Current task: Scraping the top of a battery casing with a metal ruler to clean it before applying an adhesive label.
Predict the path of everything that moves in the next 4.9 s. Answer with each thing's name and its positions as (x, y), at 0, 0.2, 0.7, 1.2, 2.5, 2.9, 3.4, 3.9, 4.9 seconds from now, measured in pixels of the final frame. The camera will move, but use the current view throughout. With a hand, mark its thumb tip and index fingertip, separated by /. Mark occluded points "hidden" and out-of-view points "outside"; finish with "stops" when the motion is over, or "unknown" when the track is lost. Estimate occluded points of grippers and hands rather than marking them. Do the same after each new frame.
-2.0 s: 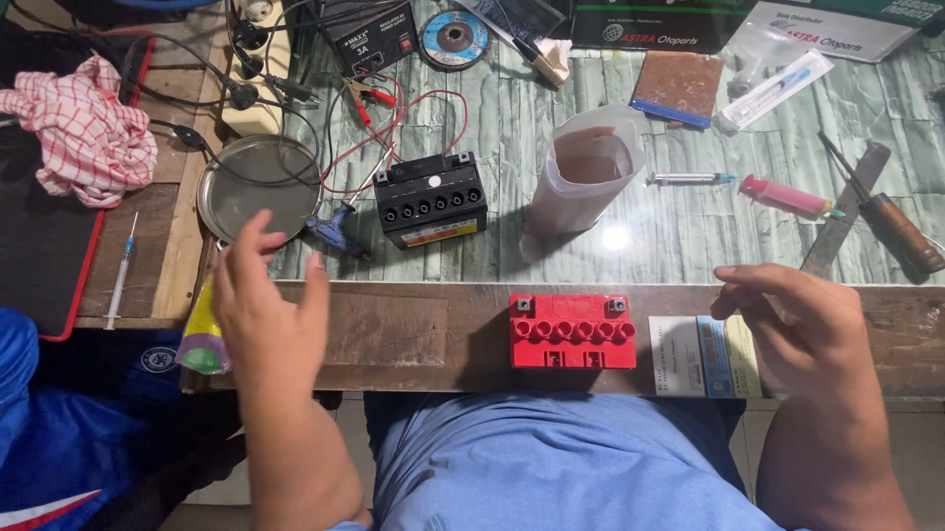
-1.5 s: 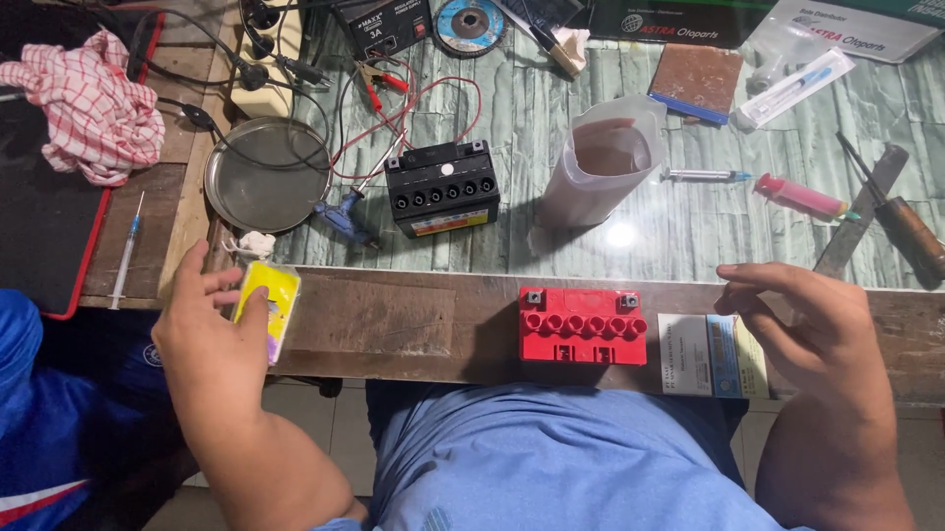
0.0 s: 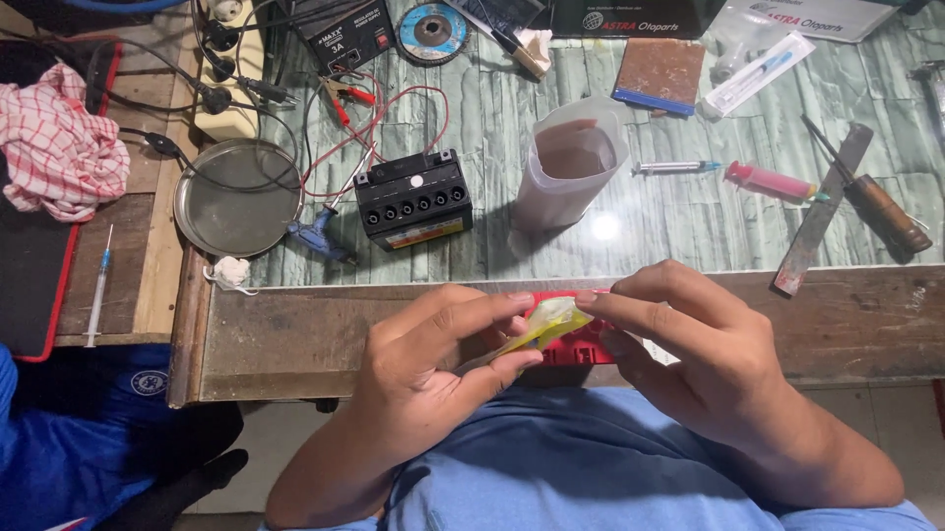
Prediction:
yellow tissue packet: (529, 333) (536, 335) (547, 362) (543, 388) (547, 374) (552, 385) (554, 392) stops
left hand: (534, 362)/(522, 303) (534, 362)/(522, 303) (560, 413)/(545, 286) (583, 469)/(597, 319) (579, 438)/(593, 308) (586, 452)/(590, 318) (590, 454)/(588, 361) (591, 451)/(584, 353) (587, 451)/(582, 352)
right hand: (610, 324)/(583, 298) (595, 335)/(590, 304) (600, 342)/(596, 346) (595, 417)/(587, 376) (594, 402)/(584, 369) (633, 402)/(596, 376) (616, 395)/(587, 370) (602, 385)/(581, 367) (577, 404)/(582, 380)

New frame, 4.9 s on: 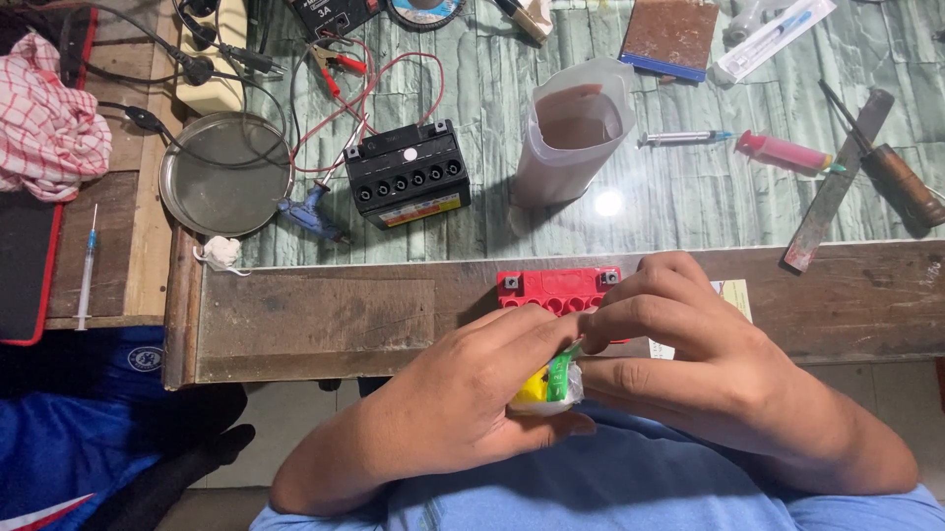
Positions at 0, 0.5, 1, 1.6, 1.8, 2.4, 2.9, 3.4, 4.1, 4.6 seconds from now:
yellow tissue packet: (548, 381) (529, 373) (396, 302) (342, 275) stops
white folded tissue: hidden (593, 367) (650, 267) (673, 271) (677, 262) (678, 271) (560, 317) stops
red battery cap strip: (561, 305) (561, 305) (561, 305) (561, 305) (563, 307) (557, 265) (551, 269) (559, 276) (575, 302) (557, 312)
left hand: (586, 436)/(581, 334) (568, 427)/(578, 306) (411, 320)/(419, 282) (462, 304)/(447, 269) (521, 333)/(521, 282) (515, 288)/(516, 261) (504, 274)/(511, 254) (521, 297)/(523, 266) (544, 345)/(486, 215) (519, 322)/(519, 287)
right hand: (576, 388)/(581, 364) (618, 354)/(621, 356) (712, 257)/(767, 215) (734, 256)/(739, 239) (738, 251)/(739, 237) (737, 269)/(747, 250) (612, 312)/(597, 331) (606, 309)/(606, 262) (605, 311)/(602, 298) (581, 321)/(585, 305)

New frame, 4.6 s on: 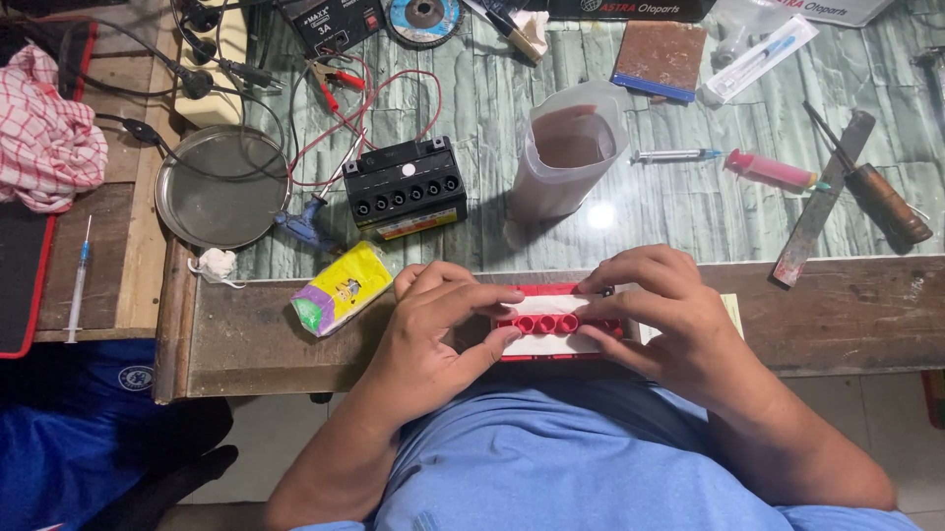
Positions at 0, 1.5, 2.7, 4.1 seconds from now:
left hand: (517, 334)/(518, 300) (494, 332)/(496, 323) (506, 333)/(501, 331) (540, 342)/(526, 319)
right hand: (578, 334)/(582, 318) (600, 335)/(594, 333) (619, 332)/(609, 325) (608, 338)/(610, 326)

